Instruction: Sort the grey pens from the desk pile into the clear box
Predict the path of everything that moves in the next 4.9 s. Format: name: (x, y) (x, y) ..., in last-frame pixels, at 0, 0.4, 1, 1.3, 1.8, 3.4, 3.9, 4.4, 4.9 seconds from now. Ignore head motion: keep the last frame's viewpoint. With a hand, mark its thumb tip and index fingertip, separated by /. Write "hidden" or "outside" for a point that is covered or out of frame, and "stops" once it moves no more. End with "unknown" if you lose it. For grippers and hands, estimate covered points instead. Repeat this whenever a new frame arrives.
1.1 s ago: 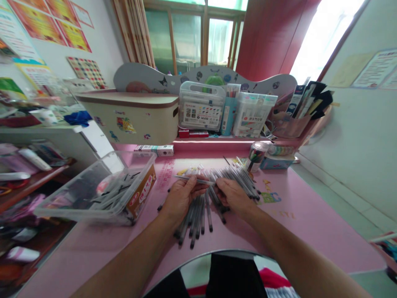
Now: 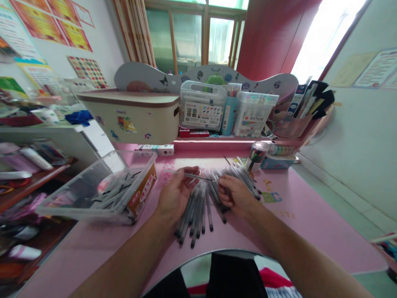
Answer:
grey gel pen: (194, 176) (184, 183) (193, 192) (202, 204) (208, 213) (146, 164) hidden hidden hidden
grey gel pen: hidden hidden hidden hidden hidden hidden (220, 187) (200, 181) (198, 181)
thin pen ink refill: (207, 179) (215, 170) (185, 173) (200, 185) (207, 194) hidden hidden hidden hidden
left hand: (183, 168)/(190, 170) (175, 171)/(180, 167) (193, 172)/(195, 183) (207, 188)/(209, 186) (215, 201)/(214, 188) (162, 164)/(167, 156) (211, 193)/(217, 177) (206, 184)/(211, 180) (207, 182)/(208, 191)
right hand: (218, 181)/(224, 185) (232, 169)/(238, 176) (219, 177)/(221, 182) (232, 167)/(228, 174) (235, 169)/(219, 180) (227, 182)/(227, 184) (218, 181)/(219, 182) (222, 177)/(223, 176) (209, 192)/(202, 195)

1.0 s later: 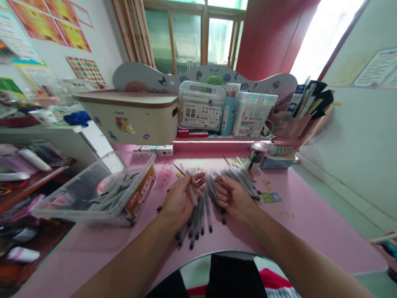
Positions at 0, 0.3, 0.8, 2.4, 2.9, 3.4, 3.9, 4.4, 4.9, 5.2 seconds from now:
grey gel pen: (192, 193) (201, 204) (207, 214) (144, 165) hidden hidden hidden hidden hidden hidden
grey gel pen: hidden hidden hidden hidden (219, 187) (199, 181) (197, 182) (195, 182) (193, 187) (198, 180)
thin pen ink refill: (184, 174) (199, 186) (207, 195) hidden hidden hidden hidden hidden hidden hidden
left hand: (192, 172)/(195, 183) (206, 189)/(208, 187) (214, 202)/(213, 189) (161, 165)/(166, 157) (210, 194)/(216, 177) (205, 185)/(210, 181) (206, 183)/(207, 192) (204, 183)/(204, 195) (200, 183)/(205, 179) (201, 192)/(206, 189)
right hand: (219, 177)/(220, 182) (231, 168)/(228, 175) (234, 170)/(219, 180) (227, 183)/(226, 184) (217, 181)/(218, 183) (222, 178)/(222, 177) (208, 192)/(201, 196) (205, 193)/(194, 194) (213, 184)/(213, 189) (200, 202)/(206, 209)

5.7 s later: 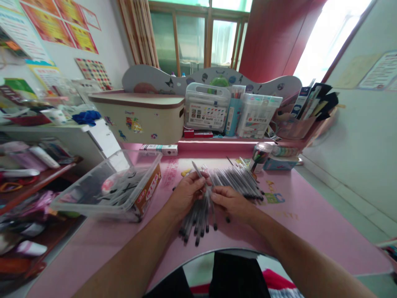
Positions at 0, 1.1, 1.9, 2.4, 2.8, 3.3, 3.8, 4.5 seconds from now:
grey gel pen: (201, 177) (198, 176) (198, 176) (197, 175) (198, 176) (182, 171) (199, 193) (212, 211)
thin pen ink refill: hidden hidden hidden hidden hidden (223, 169) (192, 175) hidden
left hand: (207, 179)/(206, 176) (202, 174)/(200, 176) (202, 174)/(200, 176) (201, 173)/(199, 175) (201, 174)/(200, 175) (179, 168)/(182, 166) (199, 175)/(200, 181) (212, 194)/(213, 188)
right hand: (210, 192)/(215, 202) (217, 182)/(217, 188) (218, 180)/(216, 188) (215, 189)/(221, 186) (219, 187)/(218, 187) (235, 175)/(241, 180) (219, 179)/(216, 186) (243, 170)/(217, 179)

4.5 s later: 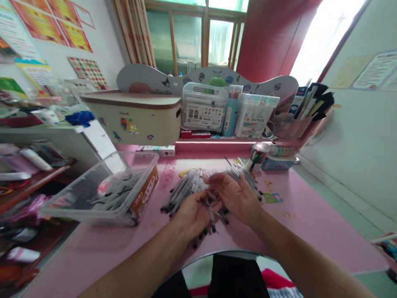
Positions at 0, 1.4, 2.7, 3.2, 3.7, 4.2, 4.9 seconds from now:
grey gel pen: hidden hidden (208, 171) (205, 179) (203, 178) (195, 203) (198, 178)
left hand: (210, 195)/(211, 189) (131, 160)/(135, 151) (218, 182)/(218, 177) (215, 185)/(214, 182) (209, 179)/(208, 178) (212, 190)/(213, 185) (204, 173)/(207, 176)
right hand: (241, 171)/(215, 180) (225, 189)/(224, 190) (213, 191)/(209, 193) (212, 189)/(213, 198) (214, 187)/(209, 195) (223, 175)/(224, 188) (219, 181)/(221, 180)

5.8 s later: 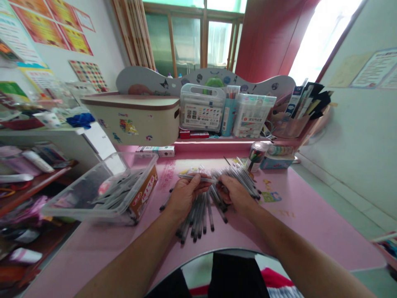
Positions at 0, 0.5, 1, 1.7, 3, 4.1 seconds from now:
grey gel pen: (197, 178) (196, 177) (196, 177) (186, 174) (209, 208) hidden
thin pen ink refill: hidden hidden hidden (204, 171) (204, 187) hidden
left hand: (202, 174)/(206, 177) (201, 173)/(205, 177) (198, 172)/(202, 178) (199, 172)/(196, 171) (211, 195)/(211, 187) unknown
right hand: (218, 177)/(219, 187) (217, 178)/(220, 187) (220, 185)/(219, 183) (220, 177)/(226, 184) (243, 168)/(220, 174) (216, 194)/(219, 194)

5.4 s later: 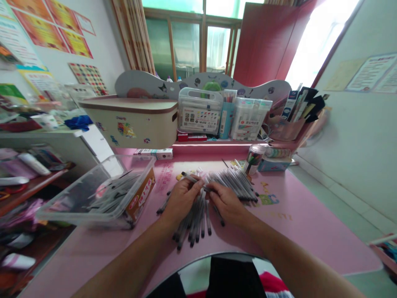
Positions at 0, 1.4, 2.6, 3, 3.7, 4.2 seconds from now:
grey gel pen: (195, 181) (192, 224) (193, 184) stops
left hand: (205, 182)/(205, 185) (210, 198)/(209, 216) (200, 179)/(204, 184) stops
right hand: (210, 193)/(203, 195) (213, 183)/(219, 197) (211, 187)/(215, 190) (212, 187)/(214, 189) (211, 187)/(213, 189) (212, 183)/(213, 190)

